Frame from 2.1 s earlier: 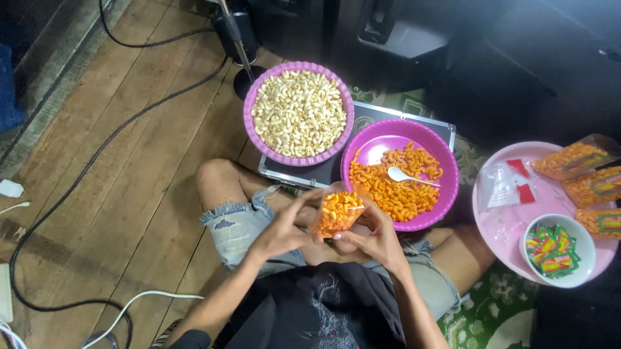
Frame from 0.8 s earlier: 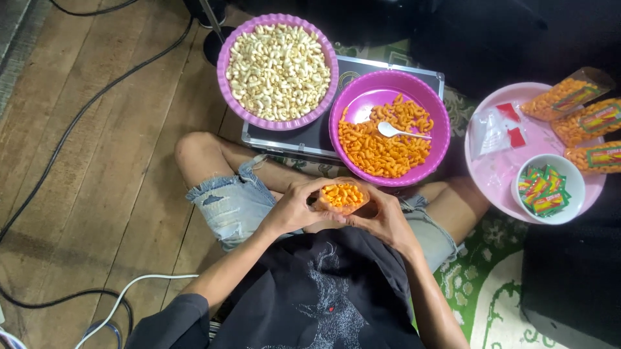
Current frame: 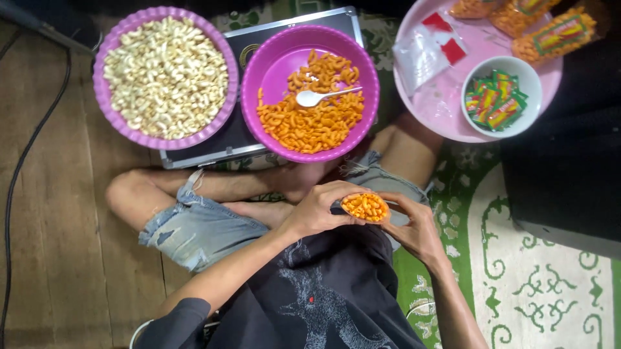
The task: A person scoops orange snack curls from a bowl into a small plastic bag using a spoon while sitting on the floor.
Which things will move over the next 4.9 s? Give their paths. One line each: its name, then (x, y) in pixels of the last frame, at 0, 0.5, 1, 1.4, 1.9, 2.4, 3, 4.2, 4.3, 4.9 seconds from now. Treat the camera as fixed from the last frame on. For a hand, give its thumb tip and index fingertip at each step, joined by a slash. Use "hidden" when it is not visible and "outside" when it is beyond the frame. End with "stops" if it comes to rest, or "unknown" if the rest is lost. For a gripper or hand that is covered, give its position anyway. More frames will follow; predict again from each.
small clear plastic bag of orange curls: (365, 207) (382, 203) (387, 206) (406, 207) (397, 202) (379, 203) (275, 178) (253, 185) (254, 183) (228, 157)
left hand: (366, 223)/(367, 192) (380, 213)/(388, 188) (380, 219)/(388, 206) (382, 199)/(387, 201) (373, 212)/(385, 196) (361, 211)/(360, 197) (271, 212)/(238, 165) (274, 201)/(257, 166) (275, 199)/(257, 165) (244, 167)/(215, 150)
right hand: (373, 220)/(375, 195) (408, 224)/(399, 210) (406, 225)/(401, 216) (419, 236)/(428, 218) (415, 228)/(417, 210) (402, 216)/(400, 204) (302, 188)/(295, 187) (255, 204)/(255, 196) (257, 204)/(258, 200) (351, 98)/(348, 89)

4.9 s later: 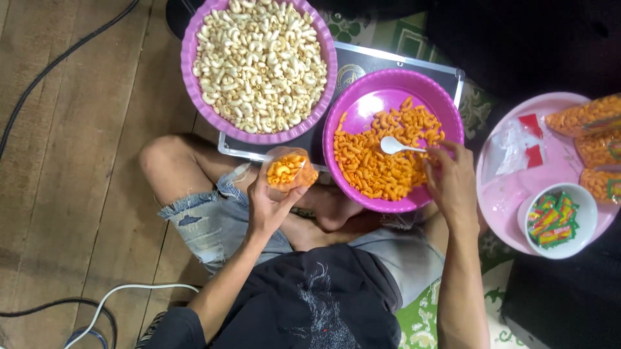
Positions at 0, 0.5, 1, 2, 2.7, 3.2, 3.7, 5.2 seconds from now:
small clear plastic bag of orange curls: (290, 172) (288, 162) (283, 153) (279, 159) (286, 159) (296, 166) (331, 184) (322, 190)
white plastic spoon: (404, 147) (404, 151) (396, 141) (381, 121) (368, 125) (388, 133) (409, 167) (368, 203)
left hand: (302, 188)/(279, 159) (303, 176)/(277, 151) (300, 165)/(267, 136) (305, 168)/(265, 143) (308, 170)/(273, 144) (311, 179)/(287, 150) (346, 209)/(328, 163) (339, 225)/(325, 168)
right hand: (426, 162)/(427, 153) (417, 162)/(419, 153) (409, 152)/(412, 145) (399, 117)/(397, 109) (385, 119)/(384, 115) (413, 129)/(413, 121) (444, 174)/(446, 166) (402, 224)/(397, 205)

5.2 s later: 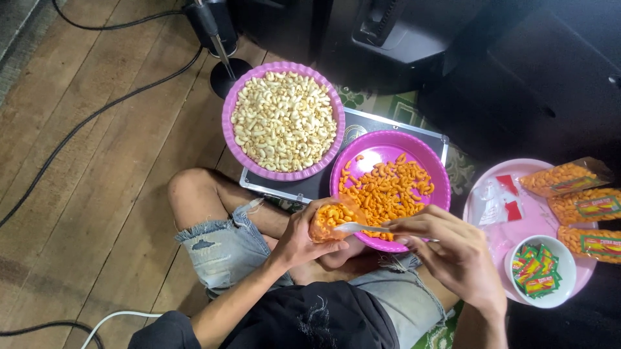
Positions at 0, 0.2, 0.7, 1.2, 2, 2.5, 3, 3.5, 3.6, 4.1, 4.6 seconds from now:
small clear plastic bag of orange curls: (334, 220) (334, 220) (332, 216) (326, 209) (299, 200) (298, 203) (298, 200) (295, 200) (296, 201) (300, 203) (304, 203)
white plastic spoon: (374, 229) (373, 227) (380, 218) (379, 203) (381, 184) (422, 209) (372, 183) (368, 185) (371, 184) (403, 194) (378, 189)
left hand: (347, 251)/(337, 201) (347, 249)/(338, 201) (344, 241)/(334, 201) (340, 232)/(325, 193) (321, 211)/(294, 187) (318, 216)/(292, 190) (318, 212)/(291, 187) (316, 212)/(290, 186) (317, 213)/(290, 187) (322, 217)/(297, 189) (325, 216)/(300, 188)
right hand: (401, 246)/(397, 231) (400, 244)/(393, 229) (407, 232)/(404, 216) (409, 214)/(405, 205) (395, 185)/(390, 181) (436, 223)/(439, 214) (383, 186)/(380, 182) (387, 183)/(385, 179) (391, 183)/(389, 178) (421, 198)/(421, 193) (394, 189)/(391, 184)

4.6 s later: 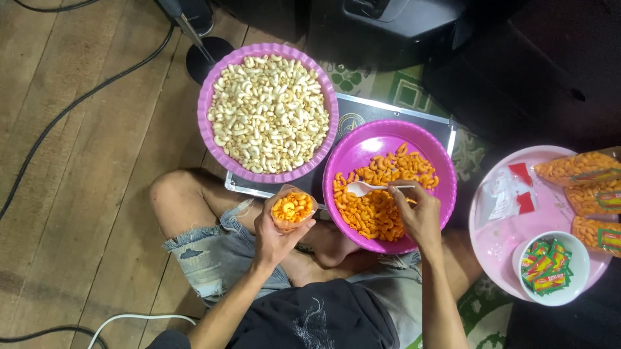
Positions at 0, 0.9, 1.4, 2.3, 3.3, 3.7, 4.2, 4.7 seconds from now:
small clear plastic bag of orange curls: (293, 209) (302, 210) (298, 212) (297, 213) (337, 215) (341, 212) (335, 208) (342, 210)
white plastic spoon: (375, 188) (389, 208) (372, 203) (381, 202) (386, 214) (426, 228) (419, 224) (429, 236)
left hand: (316, 223)/(287, 193) (323, 225)/(297, 193) (321, 228)/(293, 196) (320, 229)/(291, 199) (355, 232)/(331, 198) (359, 229)/(337, 197) (352, 227)/(331, 193) (360, 227)/(339, 194)
right hand: (392, 188)/(390, 183) (401, 218)/(398, 211) (386, 217)/(382, 211) (395, 217)/(391, 210) (388, 239)/(389, 226) (427, 253)/(434, 242) (431, 240)/(425, 233) (436, 251)/(435, 241)

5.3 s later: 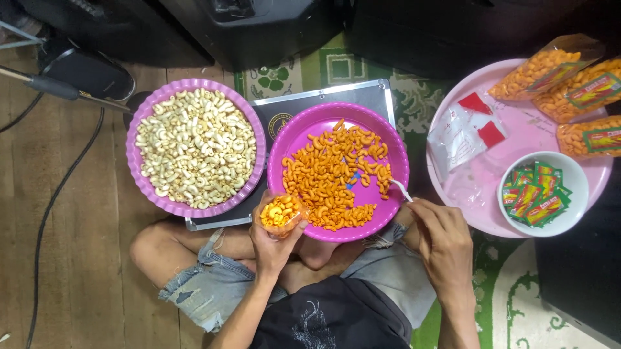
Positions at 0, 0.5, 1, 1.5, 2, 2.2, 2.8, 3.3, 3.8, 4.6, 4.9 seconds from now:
small clear plastic bag of orange curls: (281, 214) (277, 216) (276, 216) (314, 226) (311, 230) (308, 233) (295, 230) (289, 220) (264, 206) (280, 198) (283, 201)
white plastic spoon: (404, 191) (373, 199) (384, 193) (390, 212) (339, 236) (334, 240) (388, 200) (405, 188) (391, 175) (403, 172) (397, 185)
left hand: (305, 224)/(272, 200) (300, 225)/(269, 200) (302, 223)/(267, 200) (328, 245)/(306, 210) (330, 251)/(306, 213) (328, 254)/(306, 214) (306, 258)/(294, 210) (309, 240)/(290, 204) (284, 214)/(257, 195) (299, 208)/(278, 186) (302, 210)/(278, 187)
right hand: (416, 219)/(410, 202) (392, 217)/(387, 207) (408, 201)/(402, 197) (425, 226)/(417, 216) (386, 263)/(367, 254) (381, 270)/(362, 258) (419, 224)/(416, 208) (429, 200)/(424, 190) (397, 199)/(394, 190) (422, 204)/(416, 187) (414, 202)/(407, 192)

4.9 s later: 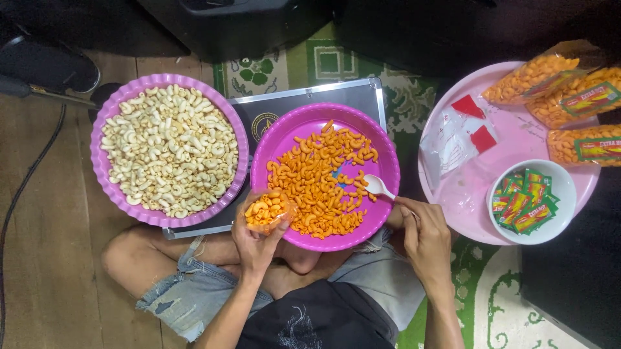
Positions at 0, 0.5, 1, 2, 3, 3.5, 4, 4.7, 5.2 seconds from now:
small clear plastic bag of orange curls: (268, 211) (272, 214) (271, 216) (284, 251) (273, 261) (263, 263) (248, 266) (233, 265) (232, 252)
white plastic spoon: (387, 193) (377, 192) (370, 189) (316, 264) (290, 271) (286, 270) (273, 282) (239, 289) (293, 209)
left hand: (288, 221)/(263, 195) (296, 223)/(266, 196) (295, 225)/(265, 197) (307, 269)/(285, 230) (289, 287)/(270, 236) (283, 287)/(262, 237) (273, 291)/(249, 243) (253, 292)/(234, 247) (254, 274)/(227, 236)
right hand: (405, 211)/(397, 201) (397, 207)/(389, 199) (389, 197)/(382, 190) (372, 290)/(347, 277) (344, 296)/(319, 283) (339, 301)/(317, 283) (343, 308)/(312, 288) (293, 301)/(264, 290) (332, 230)/(322, 218)

